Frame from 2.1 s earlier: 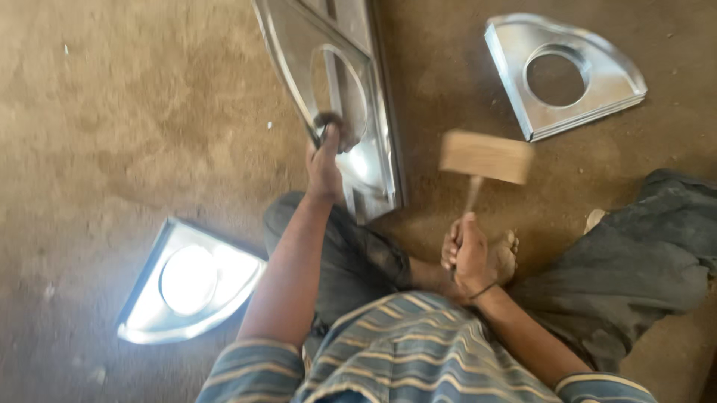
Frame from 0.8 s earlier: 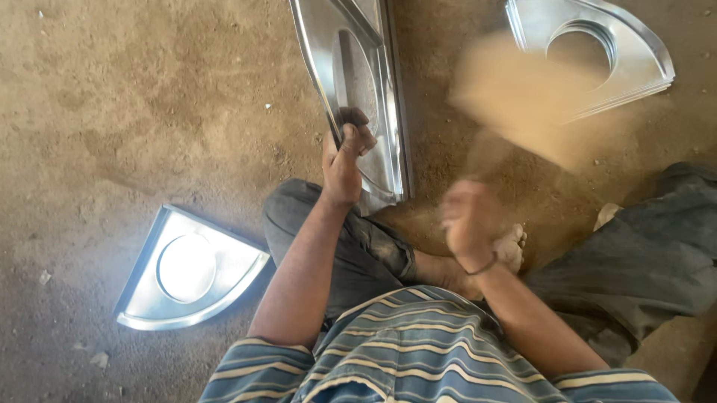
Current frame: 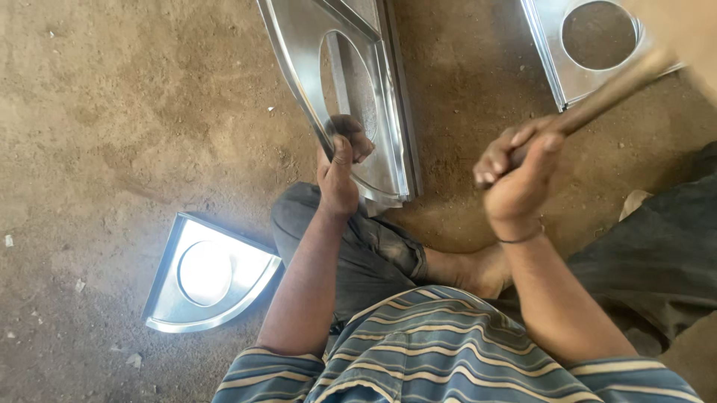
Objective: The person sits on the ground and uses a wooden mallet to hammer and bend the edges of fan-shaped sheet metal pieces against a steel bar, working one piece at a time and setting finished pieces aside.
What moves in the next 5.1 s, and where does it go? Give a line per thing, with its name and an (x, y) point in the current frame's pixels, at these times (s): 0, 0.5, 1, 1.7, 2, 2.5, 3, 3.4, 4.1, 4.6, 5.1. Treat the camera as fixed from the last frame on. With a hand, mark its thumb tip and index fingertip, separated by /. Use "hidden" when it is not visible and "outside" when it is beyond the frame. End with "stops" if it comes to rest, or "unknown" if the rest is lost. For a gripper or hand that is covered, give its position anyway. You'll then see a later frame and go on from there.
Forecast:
wooden mallet: (678, 39) outside (477, 21) (678, 32) (556, 35) (432, 62) (509, 23) (478, 85) (434, 121) (562, 102) (459, 145)
fan-shaped sheet metal piece with round hole: (343, 81) (348, 72) (346, 78) (345, 80) (342, 83) (337, 83) (338, 86) (338, 86) (333, 82) (336, 76) (329, 62)
left hand: (339, 138)/(356, 127) (349, 126)/(363, 122) (346, 134)/(363, 127) (342, 144)/(358, 131) (340, 150)/(356, 136) (337, 154)/(353, 139) (334, 153)/(351, 137) (333, 149)/(350, 137) (328, 139)/(343, 126) (328, 121)/(346, 118) (319, 112)/(341, 106)
right hand: (532, 148)/(499, 158) (471, 138)/(447, 168) (493, 165)/(467, 198) (524, 132)/(493, 153) (506, 133)/(483, 156) (477, 117)/(462, 145) (455, 106)/(443, 134) (501, 159)/(483, 168) (461, 181)/(456, 208) (482, 187)/(467, 203) (468, 205)/(456, 227)

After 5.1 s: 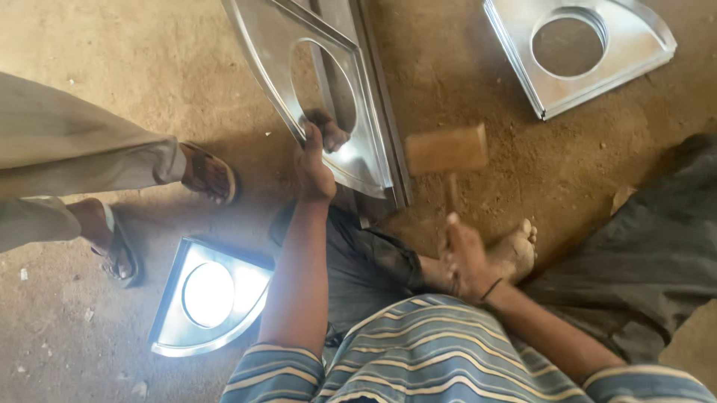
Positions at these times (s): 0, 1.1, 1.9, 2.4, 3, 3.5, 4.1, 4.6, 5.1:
wooden mallet: (447, 156) (492, 122) (492, 98) (414, 110) (424, 97) (438, 165) (456, 166) (468, 164) (478, 145)
fan-shaped sheet metal piece with round hole: (317, 85) (322, 102) (319, 131) (326, 144) (326, 167) (320, 159) (339, 118) (343, 110) (338, 103)
left hand: (309, 130)/(330, 124) (314, 154)/(331, 145) (316, 190)/(332, 179) (320, 212)/(336, 195) (316, 229)/(337, 213) (307, 202)/(299, 188) (329, 154)/(311, 155) (335, 146)/(315, 146) (314, 140)/(306, 142)
right hand: (461, 212)/(452, 235) (466, 200)/(453, 223) (466, 176)/(448, 206) (441, 167)/(433, 194) (441, 153)/(433, 184) (430, 217)/(432, 232) (450, 224)/(455, 233) (463, 223)/(470, 231) (479, 214)/(489, 222)

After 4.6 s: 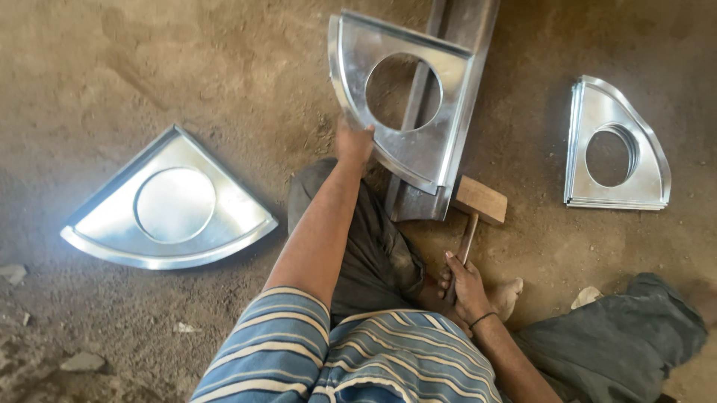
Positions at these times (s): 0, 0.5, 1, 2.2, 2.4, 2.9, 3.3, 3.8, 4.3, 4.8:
wooden mallet: (479, 206) (501, 196) (475, 53) (493, 190) (486, 185) (484, 185) (488, 185) (488, 185) (481, 183) (471, 182)
fan-shaped sheet metal piece with round hole: (401, 95) (401, 86) (376, 87) (414, 87) (411, 76) (394, 54) (408, 98) (408, 104) (380, 81) (385, 96)
left hand: (374, 123)/(352, 111) (358, 105)/(345, 102) (329, 86)/(313, 97) (384, 119)/(362, 114) (375, 100)/(358, 89) (370, 35)/(347, 13) (393, 65)/(382, 31) (392, 72)/(380, 42) (353, 56)/(329, 48) (405, 145)/(401, 94)
right hand: (449, 254)/(449, 263) (470, 253)/(473, 264) (508, 170)/(520, 137) (526, 256)/(529, 230) (524, 242)/(523, 216) (528, 242)/(526, 217) (532, 240)/(531, 217) (533, 238)/(533, 214) (524, 234)/(524, 215) (496, 249)/(501, 240)

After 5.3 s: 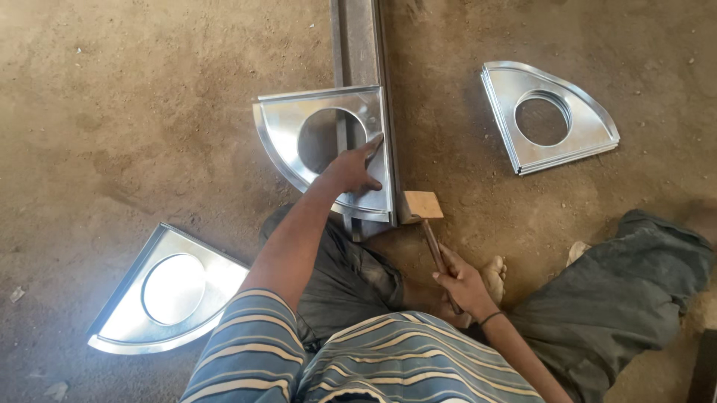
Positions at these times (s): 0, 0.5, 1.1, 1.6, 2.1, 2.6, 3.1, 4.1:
wooden mallet: (421, 209) (422, 209) (589, 172) (575, 190) (432, 186) (566, 129) (447, 157) (559, 148)
right hand: (437, 276)/(441, 244) (442, 267)/(443, 261) (522, 276)/(504, 272) (490, 253)/(476, 263) (461, 237)/(451, 255) (524, 220)/(493, 232) (475, 200)/(459, 225) (593, 131)/(581, 156)

